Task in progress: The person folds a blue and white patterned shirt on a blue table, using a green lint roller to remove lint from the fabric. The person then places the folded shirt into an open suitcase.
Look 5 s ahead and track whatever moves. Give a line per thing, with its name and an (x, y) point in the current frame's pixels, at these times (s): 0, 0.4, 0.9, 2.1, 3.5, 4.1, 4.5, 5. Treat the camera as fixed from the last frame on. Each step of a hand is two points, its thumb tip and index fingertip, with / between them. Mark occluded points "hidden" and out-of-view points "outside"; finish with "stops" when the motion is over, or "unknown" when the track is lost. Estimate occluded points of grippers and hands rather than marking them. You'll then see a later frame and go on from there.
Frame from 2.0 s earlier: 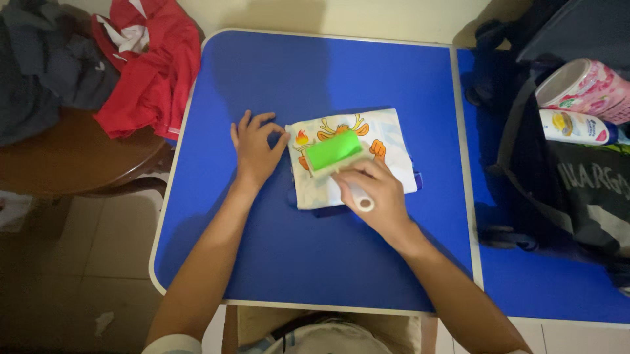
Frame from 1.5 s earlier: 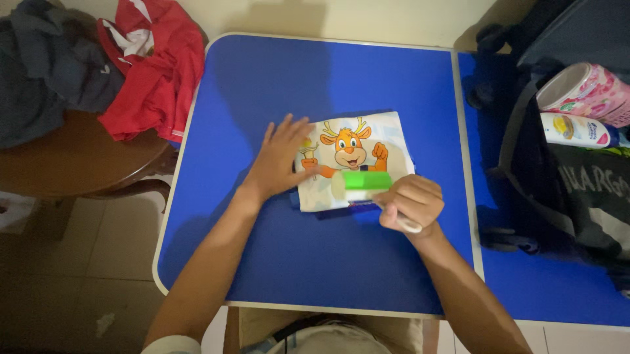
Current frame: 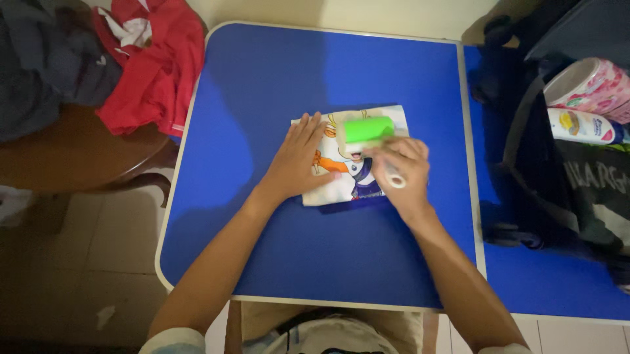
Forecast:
green lint roller with white handle: (369, 137) (367, 132) (372, 127) (392, 120) (389, 166) (378, 167) (350, 172) (347, 166)
left hand: (337, 176)/(321, 124) (336, 166)/(321, 122) (357, 171)/(336, 118) (358, 177)/(332, 115) (306, 125)/(306, 111) (292, 126)/(283, 115) (291, 125)/(286, 120) (292, 125)/(285, 108)
right hand: (375, 162)/(373, 158) (375, 154)/(372, 147) (379, 152)/(376, 144) (403, 141)/(408, 134) (407, 157)/(407, 169) (386, 169)/(389, 175) (350, 186)/(352, 188) (347, 179)/(346, 178)

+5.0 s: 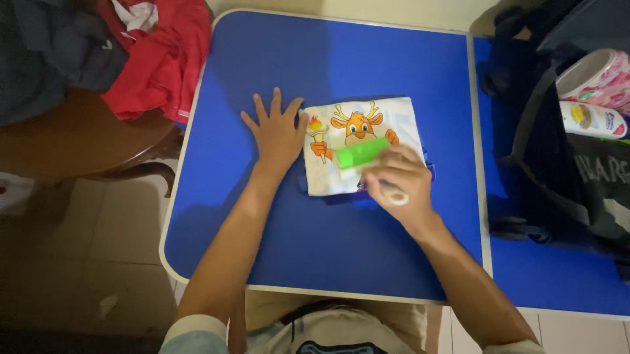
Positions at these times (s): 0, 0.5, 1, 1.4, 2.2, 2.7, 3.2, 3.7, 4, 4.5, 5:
green lint roller with white handle: (364, 159) (351, 104) (360, 169) (344, 112) (365, 165) (365, 158) (402, 161) (402, 182) (419, 137) (424, 151) (416, 142)
left hand: (306, 117)/(299, 99) (311, 123)/(305, 97) (312, 125)/(304, 97) (312, 124)/(306, 96) (310, 124)/(304, 97) (309, 123)/(302, 94) (346, 169)/(349, 121) (345, 171)/(348, 124) (346, 170)/(347, 122) (330, 137)/(329, 110) (315, 120)/(316, 105)
right hand: (363, 173)/(363, 172) (343, 125)/(341, 121) (358, 193)/(356, 192) (340, 138)/(340, 135) (370, 179)/(369, 178) (377, 178)/(377, 171) (419, 164)/(415, 167) (421, 165)/(416, 175) (425, 152)/(420, 150) (442, 157)/(433, 156) (424, 153)/(422, 150)

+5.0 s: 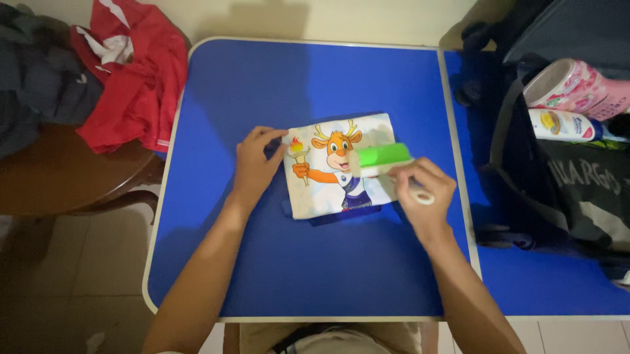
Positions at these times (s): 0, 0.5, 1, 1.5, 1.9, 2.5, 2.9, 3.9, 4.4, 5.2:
green lint roller with white handle: (383, 162) (362, 178) (342, 147) (293, 136) (339, 208) (387, 192) (375, 138) (437, 114) stops
folded blue and white printed shirt: (343, 166) (343, 166) (343, 166) (343, 166) (343, 166) (343, 166) (343, 166) (343, 166) (332, 167) (345, 214)
left hand: (286, 146)/(285, 131) (285, 144)/(282, 131) (283, 143)/(281, 133) (280, 142)/(280, 129) (281, 142)/(280, 129) (283, 144)/(282, 131) (283, 144)/(283, 132) (320, 244)/(328, 188) (308, 202)/(312, 183) (289, 156)/(279, 145)
right hand: (393, 171)/(391, 169) (374, 182)/(368, 181) (351, 164)/(346, 158) (310, 161)/(307, 155) (367, 216)/(362, 220) (411, 199)/(406, 206) (395, 147)/(390, 143) (365, 223)/(351, 179) (367, 196)/(356, 176) (384, 161)/(386, 144)

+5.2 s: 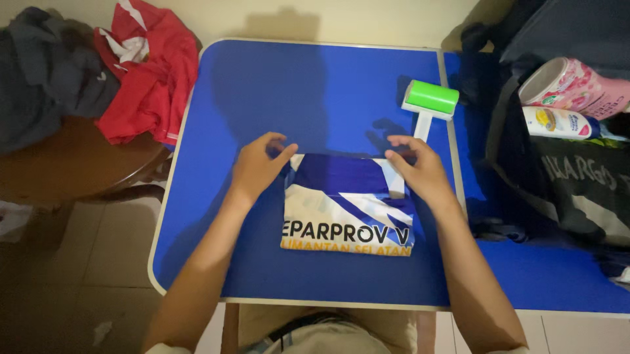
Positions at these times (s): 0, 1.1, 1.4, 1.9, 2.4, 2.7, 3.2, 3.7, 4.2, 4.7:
green lint roller with white handle: (428, 105) (428, 105) (428, 105) (428, 105) (428, 105) (428, 105) (428, 105) (428, 105) (442, 101) (443, 93)
folded blue and white printed shirt: (348, 204) (348, 188) (345, 191) (350, 179) (350, 180) (350, 173) (351, 168) (364, 156) stops
left hand: (295, 148)/(286, 138) (302, 157)/(296, 138) (348, 203)/(342, 165) (347, 198)/(336, 153) (295, 168)/(281, 143) (295, 158)/(291, 147) (302, 165)/(294, 145) (314, 167)/(309, 140) (318, 178)/(307, 139) (312, 171)/(306, 138)
right hand: (386, 154)/(389, 138) (390, 156)/(389, 138) (345, 203)/(350, 164) (368, 174)/(374, 141) (396, 173)/(409, 148) (407, 156)/(408, 148) (395, 161)/(404, 141) (420, 148)/(424, 131) (427, 149)/(434, 145) (446, 138)/(449, 134)

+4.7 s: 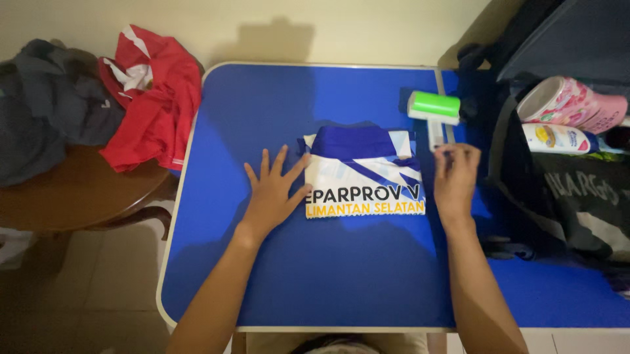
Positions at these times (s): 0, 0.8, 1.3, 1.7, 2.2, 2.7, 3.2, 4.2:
green lint roller with white handle: (434, 113) (349, 153) (341, 150) (339, 155) (342, 156) (353, 162) (362, 178) (367, 169)
left hand: (311, 188)/(305, 156) (309, 185)/(305, 156) (316, 195)/(317, 166) (316, 194)/(313, 163) (320, 195)/(327, 166) (318, 194)/(310, 154) (313, 184)/(315, 160) (327, 204)/(323, 166)
right hand: (440, 154)/(442, 150) (363, 202)/(363, 189) (356, 198)/(338, 182) (353, 197)/(340, 193) (352, 196)/(333, 185) (374, 194)/(366, 179) (371, 196)/(374, 191) (375, 184)/(378, 188)

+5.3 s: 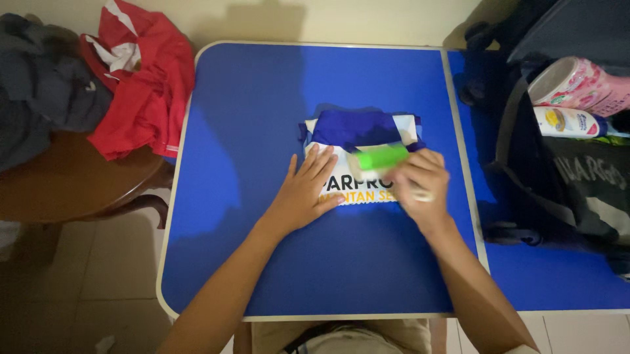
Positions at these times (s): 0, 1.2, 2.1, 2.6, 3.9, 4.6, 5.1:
green lint roller with white handle: (383, 164) (400, 183) (409, 207) (401, 146) (356, 188) (349, 193) (353, 186)
left hand: (344, 200)/(334, 157) (343, 199)/(333, 156) (342, 199)/(334, 156) (323, 174)/(319, 143) (311, 167)/(312, 153) (310, 170)/(311, 152) (314, 170)/(311, 150)
right hand: (390, 173)/(390, 178) (418, 189)/(412, 190) (423, 229)/(419, 220) (412, 164)/(405, 157) (357, 220)/(347, 210) (350, 224)/(344, 211) (357, 218)/(348, 204)

